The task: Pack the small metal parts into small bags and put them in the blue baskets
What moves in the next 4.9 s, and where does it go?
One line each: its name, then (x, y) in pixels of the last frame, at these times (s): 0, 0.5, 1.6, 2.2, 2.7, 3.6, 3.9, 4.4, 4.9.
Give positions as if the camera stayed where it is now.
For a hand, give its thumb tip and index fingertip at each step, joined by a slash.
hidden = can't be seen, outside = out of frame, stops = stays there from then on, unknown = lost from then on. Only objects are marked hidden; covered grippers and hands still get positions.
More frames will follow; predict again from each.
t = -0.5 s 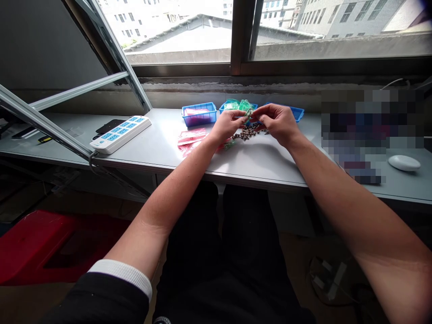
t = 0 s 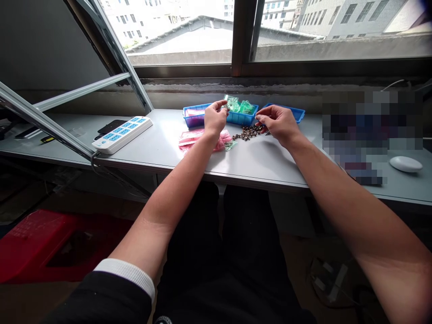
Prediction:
small metal part: hidden hidden (246, 132) (250, 122) stops
left hand: (224, 108)/(229, 102) (232, 124)/(232, 107) (244, 119)/(251, 114) (250, 123)/(255, 121) (247, 124)/(253, 112) (250, 122)/(254, 121) (250, 124)/(255, 122) (252, 117)/(251, 109) (248, 125)/(254, 122)
right hand: (251, 117)/(256, 117) (251, 121)/(254, 120) (250, 135)/(246, 135) (252, 125)/(252, 123) (252, 128)/(253, 120) (247, 123)/(253, 122) (246, 123)/(254, 122) (244, 124)/(251, 121) (250, 127)/(253, 124)

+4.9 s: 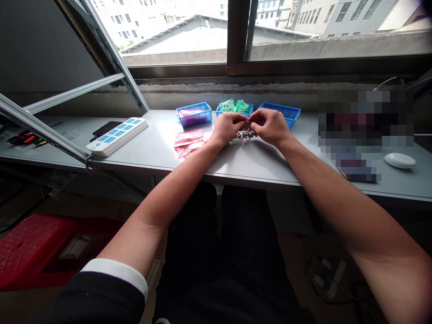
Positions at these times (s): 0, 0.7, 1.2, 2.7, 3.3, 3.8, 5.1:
pile of pink plastic bags: (190, 141) (190, 141) (190, 141) (190, 141) (190, 141) (190, 141) (208, 142)
left hand: (244, 125)/(250, 121) (242, 125)/(249, 113) (243, 125)/(250, 121) (244, 127)/(249, 123) (251, 117)/(249, 119) (244, 126)/(248, 116) (209, 131)/(194, 121)
right hand: (246, 127)/(249, 124) (243, 128)/(245, 123) (248, 125)/(248, 123) (245, 125)/(250, 122) (242, 123)/(250, 120) (243, 124)/(248, 121) (255, 109)/(262, 103)

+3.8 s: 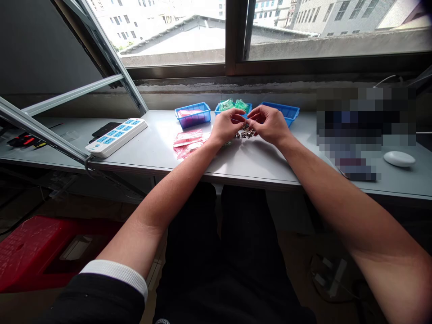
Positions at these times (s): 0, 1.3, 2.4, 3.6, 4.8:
small pink plastic bag: hidden hidden (231, 115) (246, 113) (249, 116)
pile of pink plastic bags: (188, 141) (206, 142) (233, 139) stops
left hand: (243, 125)/(246, 115) (208, 131)/(193, 121) (231, 118)/(230, 117) (243, 115)/(240, 113) (245, 105)/(242, 119)
right hand: (242, 124)/(247, 121) (254, 108)/(261, 103) (250, 120)/(253, 112) (248, 109)/(256, 115) (256, 93)/(254, 111)

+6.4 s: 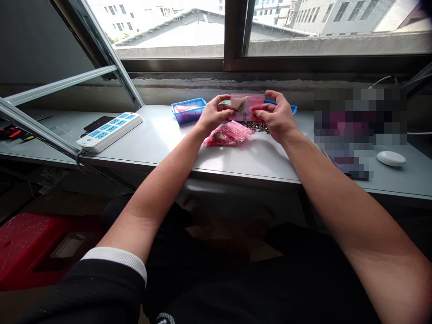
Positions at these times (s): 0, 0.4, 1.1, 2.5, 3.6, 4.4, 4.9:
small pink plastic bag: (247, 106) (244, 109) (245, 119) (248, 103) (195, 106) (190, 107) (190, 107)
left hand: (237, 114)/(232, 102) (228, 115)/(233, 109) (242, 112)/(238, 103) (241, 112)/(234, 101) (192, 107)/(196, 109) (219, 109)/(222, 103) (236, 116)/(242, 115)
right hand: (249, 113)/(261, 98) (254, 112)/(254, 110) (241, 116)/(247, 113) (246, 109)/(256, 98) (257, 115)/(251, 114) (253, 129)/(244, 129) (249, 119)/(248, 119)

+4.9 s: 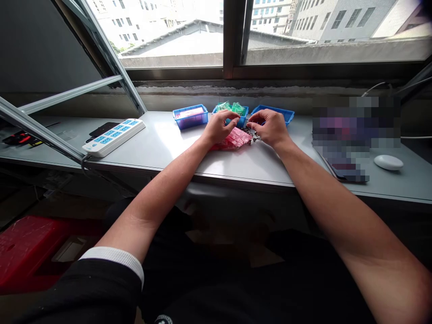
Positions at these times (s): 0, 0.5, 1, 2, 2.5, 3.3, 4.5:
left hand: (235, 121)/(241, 120) (244, 121)/(244, 125) (248, 118)/(244, 121) (247, 123)/(245, 122) (244, 124)/(244, 122) (250, 120)/(245, 127) (244, 131)/(246, 131)
right hand: (248, 125)/(247, 124) (240, 123)/(241, 118) (236, 123)/(238, 119) (239, 125)/(244, 122) (239, 124)/(244, 121) (238, 123)/(246, 120) (241, 126)/(248, 122)

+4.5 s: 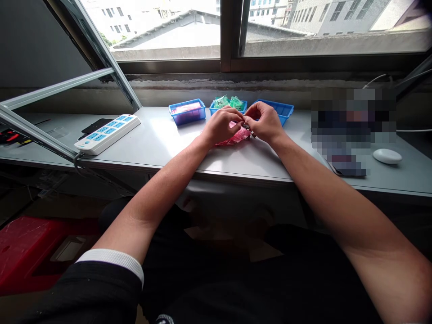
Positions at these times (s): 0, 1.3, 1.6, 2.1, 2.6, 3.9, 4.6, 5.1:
left hand: (242, 127)/(245, 126) (244, 113)/(245, 120) (246, 117)/(244, 118) (243, 122)/(246, 111) (248, 115)/(245, 119) (248, 118)/(245, 120) (241, 119)/(244, 109) (249, 112)/(242, 117)

